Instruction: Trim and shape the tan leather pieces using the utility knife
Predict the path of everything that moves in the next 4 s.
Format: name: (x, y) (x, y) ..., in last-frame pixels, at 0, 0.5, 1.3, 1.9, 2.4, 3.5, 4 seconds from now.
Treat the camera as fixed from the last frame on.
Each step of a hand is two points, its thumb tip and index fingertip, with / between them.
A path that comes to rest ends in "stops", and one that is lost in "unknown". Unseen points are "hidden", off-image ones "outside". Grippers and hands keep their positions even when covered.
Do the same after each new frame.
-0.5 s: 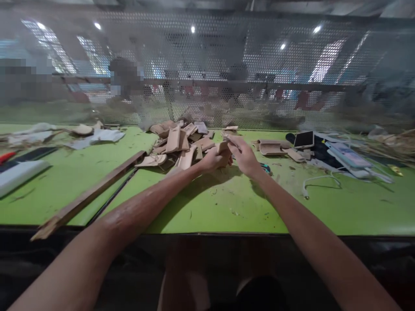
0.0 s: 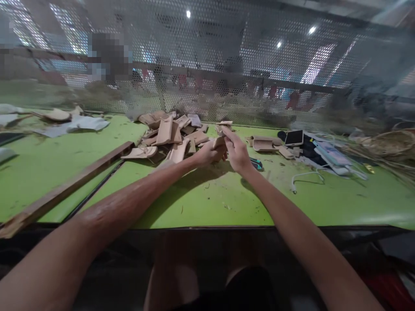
small pale sandpaper sheet: (222, 133) (228, 136) (230, 136) (232, 136) (236, 140) stops
right hand: (225, 138)/(219, 128) (226, 136)/(220, 132) (230, 134)/(222, 127) (234, 133)/(228, 139) (242, 128)/(233, 137) (232, 133)/(234, 144) (235, 133)/(235, 144)

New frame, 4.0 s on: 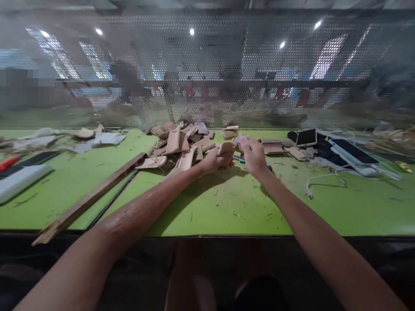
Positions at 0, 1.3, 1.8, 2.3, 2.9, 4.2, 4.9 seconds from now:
small pale sandpaper sheet: (241, 143) (240, 147) (239, 148) (236, 152) (241, 140) (239, 146) hidden
left hand: (235, 156)/(234, 160) (231, 153)/(228, 157) (228, 153)/(227, 156) (223, 141)/(225, 144) (233, 147)/(236, 151) (231, 150)/(229, 154) (234, 154)/(232, 156)
right hand: (240, 137)/(241, 148) (239, 140)/(239, 150) (235, 145)/(229, 144) (236, 150)/(235, 157) (240, 140)/(233, 140) (238, 146)/(230, 139) (234, 148)/(226, 138)

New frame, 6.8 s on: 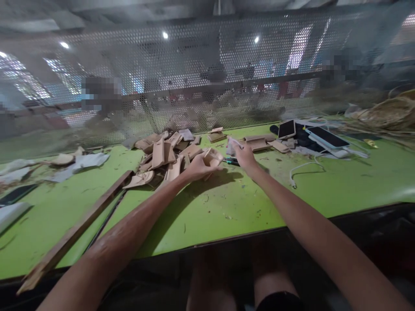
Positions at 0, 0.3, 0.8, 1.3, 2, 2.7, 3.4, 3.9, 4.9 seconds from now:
curved tan piece: (212, 159) (214, 159) (216, 159) (213, 170) stops
small pale sandpaper sheet: (232, 146) (227, 160) (230, 157) (228, 153) (228, 157) (236, 152) (230, 155) (227, 157) (225, 165)
left hand: (223, 168)/(217, 162) (224, 168)/(217, 163) (220, 166)/(214, 152) (213, 178)/(216, 162) (222, 176)/(220, 166) (223, 176)/(219, 165) (223, 175)/(218, 164) (222, 174)/(218, 165) (222, 175)/(219, 169)
right hand: (232, 141)/(226, 140) (223, 151)/(226, 160) (222, 153)/(220, 159) (222, 147)/(223, 156) (222, 155)/(227, 152) (230, 145)/(231, 146) unknown

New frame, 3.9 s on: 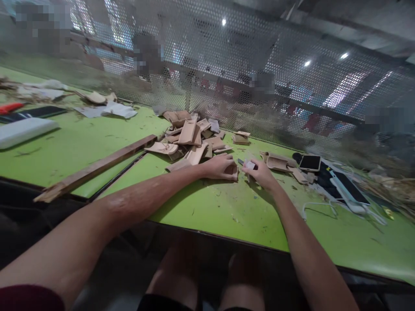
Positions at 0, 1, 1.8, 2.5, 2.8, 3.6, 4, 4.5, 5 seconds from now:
small pale sandpaper sheet: (249, 166) (243, 172) (240, 174) hidden hidden hidden hidden hidden hidden
right hand: (240, 168)/(245, 169) (240, 173)/(235, 174) (238, 172)/(233, 173) (239, 171)/(234, 171) (239, 172)/(233, 172) (237, 175)/(232, 175) (238, 176)/(233, 176) (239, 172)/(234, 172) (239, 172)/(233, 171)

